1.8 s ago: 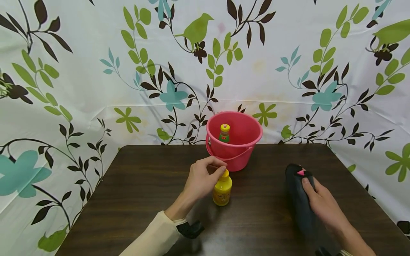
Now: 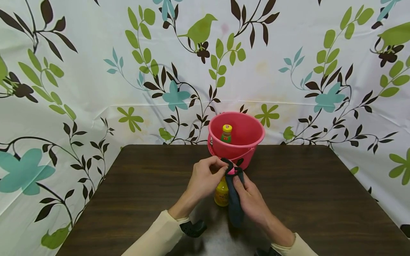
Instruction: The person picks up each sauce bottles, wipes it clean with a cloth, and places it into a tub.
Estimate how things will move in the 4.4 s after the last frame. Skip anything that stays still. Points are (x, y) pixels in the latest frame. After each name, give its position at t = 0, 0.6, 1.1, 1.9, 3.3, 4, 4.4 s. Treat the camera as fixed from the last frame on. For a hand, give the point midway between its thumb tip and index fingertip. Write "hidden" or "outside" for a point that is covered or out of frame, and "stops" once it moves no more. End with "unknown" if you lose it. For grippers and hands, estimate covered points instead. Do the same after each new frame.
dark grey cloth with pink trim: (235, 192) (233, 194) (235, 200) (237, 206) (237, 189) (236, 184) (234, 188)
right hand: (224, 172) (223, 174) (225, 183) (227, 191) (232, 177) (229, 172) (225, 176)

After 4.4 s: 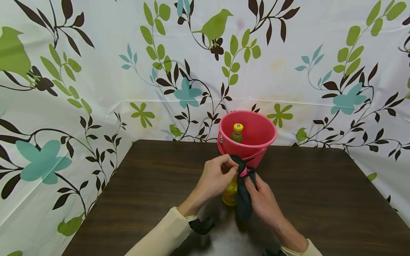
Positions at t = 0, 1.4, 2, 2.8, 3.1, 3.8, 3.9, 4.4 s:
dark grey cloth with pink trim: (244, 188) (244, 200) (245, 204) (245, 204) (244, 200) (248, 184) (250, 180) (254, 175)
right hand: (235, 175) (237, 189) (237, 194) (237, 191) (238, 188) (246, 172) (248, 170) (254, 166)

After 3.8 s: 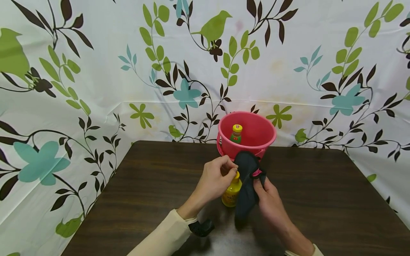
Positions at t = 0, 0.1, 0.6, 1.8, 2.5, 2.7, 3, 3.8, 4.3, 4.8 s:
dark grey cloth with pink trim: (247, 185) (249, 181) (253, 176) (239, 190) (240, 194) (240, 195) (241, 198) (243, 204) (243, 202) (245, 190)
right hand: (245, 173) (247, 171) (253, 167) (230, 174) (231, 182) (233, 182) (236, 190) (238, 193) (234, 190) (239, 183)

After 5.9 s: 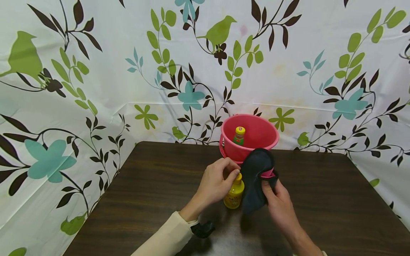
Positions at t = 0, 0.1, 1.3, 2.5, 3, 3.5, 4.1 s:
dark grey cloth with pink trim: (256, 179) (256, 181) (252, 185) (245, 189) (242, 191) (244, 195) (246, 202)
right hand: (254, 176) (252, 177) (246, 179) (237, 176) (233, 176) (235, 185) (238, 191)

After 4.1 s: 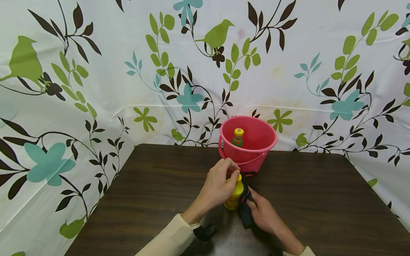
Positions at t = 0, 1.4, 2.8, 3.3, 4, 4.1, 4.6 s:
dark grey cloth with pink trim: (245, 203) (249, 178) (247, 180) (240, 188) (241, 196) (241, 197) (243, 199)
right hand: (238, 192) (245, 176) (241, 173) (232, 177) (234, 188) (234, 188) (237, 195)

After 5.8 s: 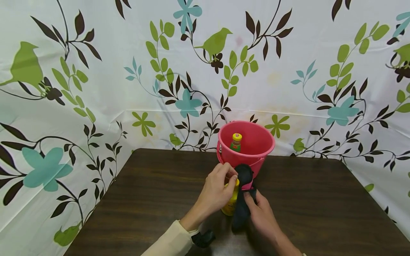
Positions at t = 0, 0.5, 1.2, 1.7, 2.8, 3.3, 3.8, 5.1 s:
dark grey cloth with pink trim: (243, 196) (251, 182) (251, 190) (238, 200) (240, 201) (242, 206) (242, 211) (243, 200)
right hand: (236, 190) (247, 180) (245, 184) (231, 185) (232, 189) (234, 198) (236, 200) (235, 194)

